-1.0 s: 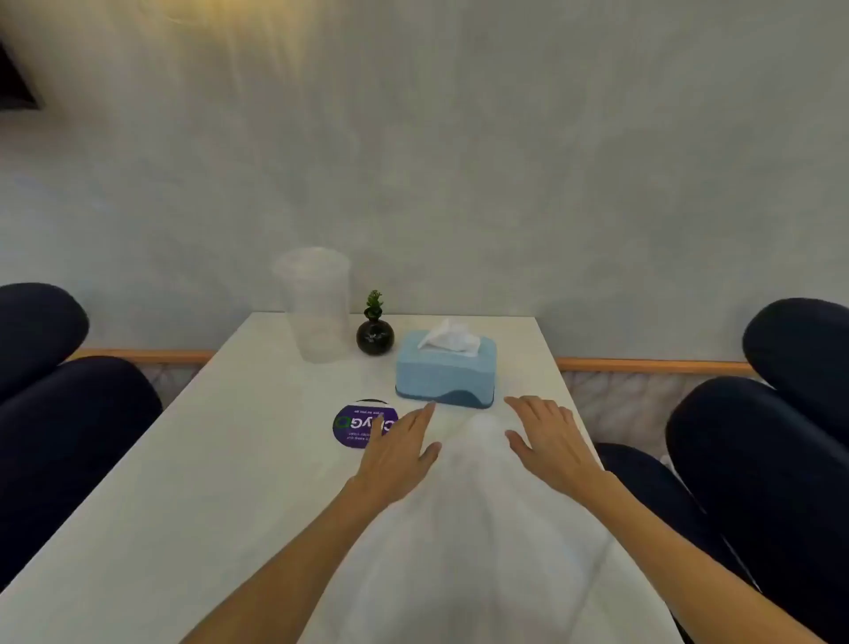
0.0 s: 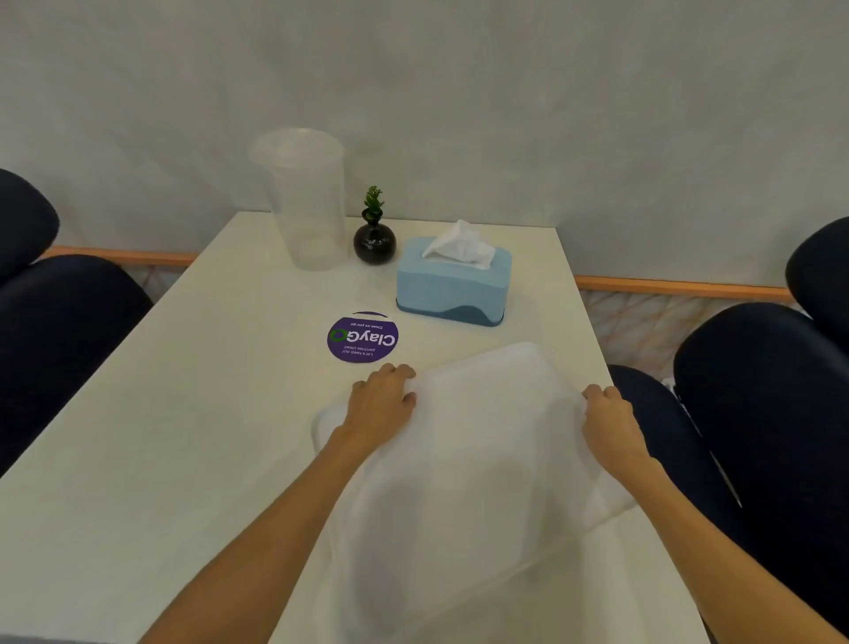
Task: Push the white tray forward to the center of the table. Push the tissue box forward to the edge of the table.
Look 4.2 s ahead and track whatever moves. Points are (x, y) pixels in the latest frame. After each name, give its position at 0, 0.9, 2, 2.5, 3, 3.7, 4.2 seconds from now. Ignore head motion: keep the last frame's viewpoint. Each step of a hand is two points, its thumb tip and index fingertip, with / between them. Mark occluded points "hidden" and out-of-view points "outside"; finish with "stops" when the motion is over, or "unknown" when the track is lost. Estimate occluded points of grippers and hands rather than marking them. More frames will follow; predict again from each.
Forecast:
white plastic tray: (464, 478) (474, 449) (474, 461) (467, 484) stops
light blue tissue box: (454, 280) (454, 280) (454, 280) (454, 280) (458, 289) (507, 246) (514, 235)
left hand: (408, 395)/(409, 375) (339, 403)/(345, 399) (356, 378)/(363, 372) (388, 287)/(379, 280) (400, 276)/(404, 286) (466, 235)/(464, 254) (478, 222)/(473, 247)
right hand: (598, 422)/(593, 403) (608, 444)/(614, 428) (608, 416)/(611, 413) (547, 326)/(550, 321) (504, 283)/(500, 299) (545, 239)/(544, 246) (548, 226)/(548, 237)

